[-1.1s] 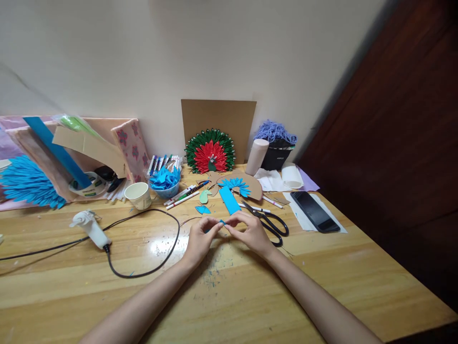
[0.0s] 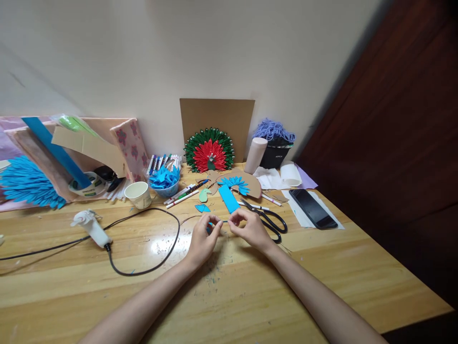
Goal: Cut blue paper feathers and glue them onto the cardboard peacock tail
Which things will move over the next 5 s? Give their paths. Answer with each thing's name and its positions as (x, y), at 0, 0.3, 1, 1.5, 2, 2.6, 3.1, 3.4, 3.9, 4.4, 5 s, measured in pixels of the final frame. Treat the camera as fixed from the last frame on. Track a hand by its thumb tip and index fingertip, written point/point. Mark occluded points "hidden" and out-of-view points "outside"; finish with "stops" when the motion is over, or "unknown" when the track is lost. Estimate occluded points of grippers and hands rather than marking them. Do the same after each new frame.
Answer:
right hand: (231, 222)/(230, 224) (233, 216)/(232, 213) (227, 220)/(224, 219) (227, 221)/(223, 220) (227, 222)/(224, 222) (227, 226)/(227, 227) (227, 223)/(226, 225) (227, 223)/(226, 224) (225, 223)/(224, 218) stops

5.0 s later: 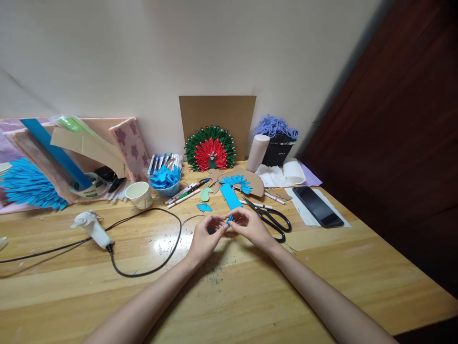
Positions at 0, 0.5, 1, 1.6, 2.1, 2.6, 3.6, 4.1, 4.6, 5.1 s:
small folded blue paper feather: hidden hidden hidden hidden (210, 225) (222, 229) (225, 229) (226, 226) (227, 221) (228, 223)
left hand: (228, 225)/(226, 221) (225, 224)/(225, 221) (226, 224)/(226, 221) (221, 218)/(222, 222) (214, 231)/(207, 227) (224, 234)/(221, 235) (223, 225)/(227, 231) (225, 220)/(227, 230) (226, 218)/(227, 226) (225, 223)/(225, 223)
right hand: (229, 223)/(226, 219) (229, 223)/(227, 218) (231, 222)/(229, 218) (230, 221)/(233, 218) (236, 214)/(236, 216) (227, 228)/(225, 227) (231, 226)/(226, 228) (231, 226)/(227, 224) (233, 221)/(230, 221) (233, 223)/(232, 224)

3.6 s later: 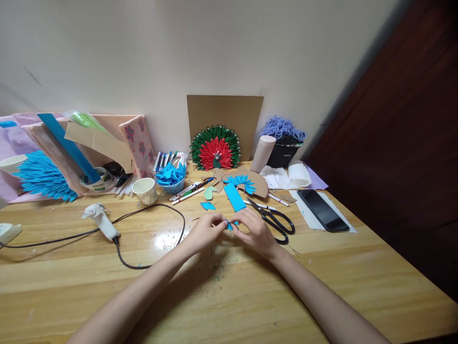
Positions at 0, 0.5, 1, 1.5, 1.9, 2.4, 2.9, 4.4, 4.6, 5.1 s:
small folded blue paper feather: (229, 226) (230, 224) (231, 218) (232, 220) (232, 222) (231, 223) (232, 223) (228, 215) stops
left hand: (227, 223)/(230, 229) (229, 218)/(230, 228) (230, 216)/(231, 224) (229, 220)/(229, 221) (227, 221)/(228, 223) (228, 222)/(228, 224) (232, 221)/(230, 227) (224, 215)/(222, 221) (227, 217)/(223, 221) (230, 218)/(230, 221)
right hand: (234, 225)/(229, 226) (235, 224)/(231, 222) (237, 219)/(234, 219) (237, 221)/(235, 222) (237, 221)/(237, 223) (235, 222)/(233, 223) (237, 224)/(234, 224) (241, 213)/(241, 214) (236, 221)/(232, 216) (237, 219)/(233, 217)

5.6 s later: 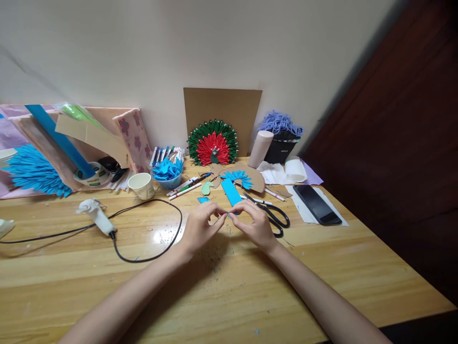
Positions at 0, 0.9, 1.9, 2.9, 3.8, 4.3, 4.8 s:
small folded blue paper feather: (228, 213) (226, 211) (226, 214) (226, 213) (222, 205) (227, 212) (225, 210)
left hand: (225, 215)/(227, 216) (223, 212)/(218, 215) (226, 214)/(224, 220) (226, 211)/(224, 218) (218, 203)/(217, 209) (225, 210)/(224, 216) (225, 212)/(224, 214)
right hand: (233, 214)/(231, 214) (238, 207)/(235, 204) (232, 219)/(227, 219) (230, 215)/(226, 216) (234, 207)/(236, 209) (231, 215)/(224, 211) (231, 213)/(226, 211)

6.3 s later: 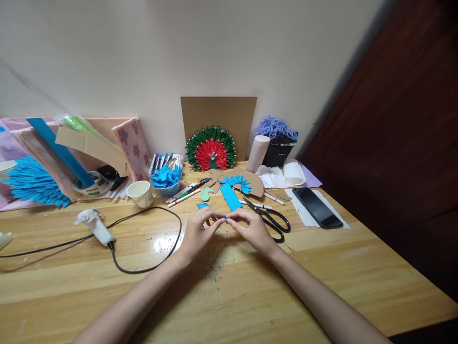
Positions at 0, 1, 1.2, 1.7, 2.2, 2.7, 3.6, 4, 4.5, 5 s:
left hand: (224, 220)/(227, 219) (225, 219)/(224, 218) (225, 219)/(224, 218) (224, 220)/(225, 219) (225, 228)/(225, 229) (216, 217)/(217, 218) (226, 227)/(228, 227) (225, 224)/(225, 224) (224, 223)/(223, 226) (223, 224)/(222, 219)
right hand: (229, 220)/(225, 221) (231, 222)/(228, 222) (230, 222)/(228, 222) (230, 221)/(228, 218) (229, 227)/(229, 228) (235, 214)/(234, 212) (226, 223)/(226, 219) (226, 223)/(226, 218) (228, 222)/(228, 216) (225, 224)/(230, 225)

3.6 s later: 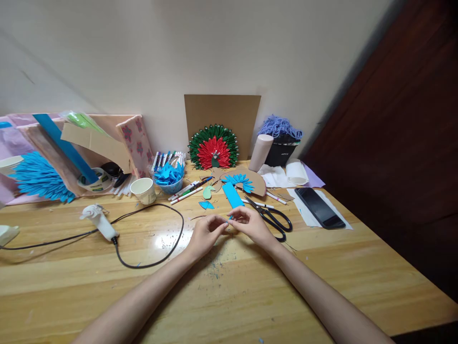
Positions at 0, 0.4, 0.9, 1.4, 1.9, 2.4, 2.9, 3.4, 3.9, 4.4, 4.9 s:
small folded blue paper feather: (230, 219) (228, 218) (228, 218) (227, 218) (143, 252) (72, 239) (81, 238) (83, 239) (83, 239) (78, 240) (76, 240)
white hot glue gun: (99, 221) (99, 221) (99, 221) (99, 221) (99, 221) (96, 223) (108, 233) stops
left hand: (228, 225)/(230, 225) (227, 221)/(228, 222) (226, 220)/(225, 223) (225, 222)/(224, 217) (138, 244)/(141, 245) (65, 232)/(68, 235) (74, 232)/(78, 233) (78, 232)/(81, 235) (77, 232)/(82, 234) (74, 232)/(80, 235) (67, 233)/(73, 235)
right hand: (228, 221)/(228, 217) (229, 221)/(228, 216) (230, 220)/(230, 214) (227, 222)/(232, 222) (156, 244)/(160, 243) (93, 235)/(100, 231) (107, 249)/(111, 251) (107, 249)/(114, 251) (105, 249)/(110, 254) (104, 249)/(110, 254) (104, 247)/(109, 251)

